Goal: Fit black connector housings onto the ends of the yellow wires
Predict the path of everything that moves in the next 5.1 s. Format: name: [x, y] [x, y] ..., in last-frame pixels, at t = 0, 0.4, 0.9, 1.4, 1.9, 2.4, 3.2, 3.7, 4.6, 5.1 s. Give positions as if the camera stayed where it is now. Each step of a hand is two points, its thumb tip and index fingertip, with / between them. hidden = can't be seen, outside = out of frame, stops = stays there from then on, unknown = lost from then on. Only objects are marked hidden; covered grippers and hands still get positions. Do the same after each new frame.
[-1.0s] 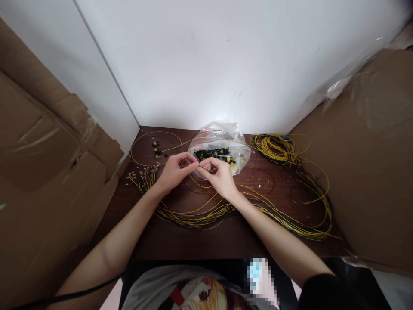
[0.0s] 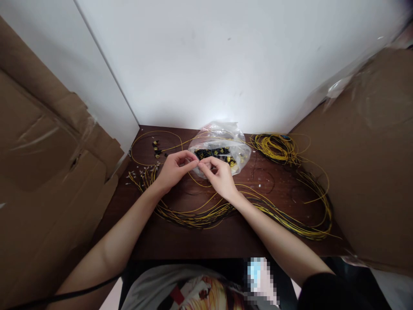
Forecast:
black connector housing: hidden hidden hidden hidden hidden [199, 171] [198, 163] stops
left hand: [200, 162]/[199, 163] [200, 162]/[198, 165] [200, 163]/[199, 166] [201, 166]/[203, 167] [204, 173]/[203, 169] [201, 172]/[200, 171] [198, 166]/[200, 164] stops
right hand: [200, 164]/[198, 167] [202, 165]/[200, 168] [203, 166]/[202, 170] [215, 155]/[213, 159] [213, 157]/[211, 161] [215, 156]/[213, 160] [210, 158]/[208, 163] [206, 165]/[205, 168] [206, 166]/[206, 171] [205, 163]/[203, 165]

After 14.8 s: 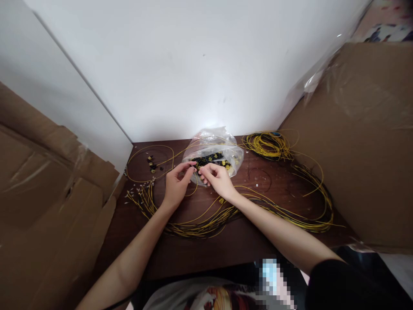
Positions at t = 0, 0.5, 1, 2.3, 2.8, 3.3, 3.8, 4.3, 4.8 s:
single yellow wire: [194, 190] [195, 189] [195, 190] [195, 187] [194, 187] [201, 172] stops
left hand: [195, 169]/[196, 164] [198, 172]/[199, 172] [199, 173]/[200, 172] stops
right hand: [200, 169]/[201, 175] [200, 170]/[200, 168] [202, 167]/[203, 171] [203, 166]/[205, 169] [200, 170]/[203, 173] [202, 167]/[204, 170] [202, 167]/[205, 172] [201, 168]/[204, 171] [204, 164]/[207, 169]

